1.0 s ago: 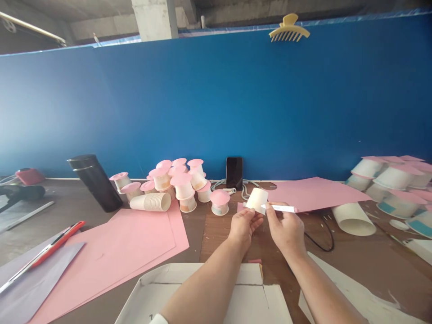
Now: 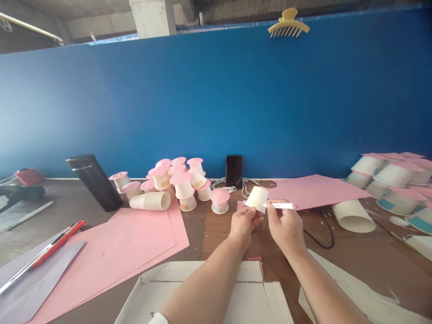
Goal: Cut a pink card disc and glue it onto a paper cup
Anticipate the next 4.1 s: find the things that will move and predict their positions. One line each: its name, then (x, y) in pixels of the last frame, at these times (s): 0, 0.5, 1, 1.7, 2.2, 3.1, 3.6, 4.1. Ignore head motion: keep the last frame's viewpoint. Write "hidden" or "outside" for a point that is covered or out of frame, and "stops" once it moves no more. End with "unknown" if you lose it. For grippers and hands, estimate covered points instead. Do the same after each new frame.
white glue pen: (279, 206) (280, 206) (278, 206) (285, 203) (282, 206) (281, 207) (288, 208) (279, 209)

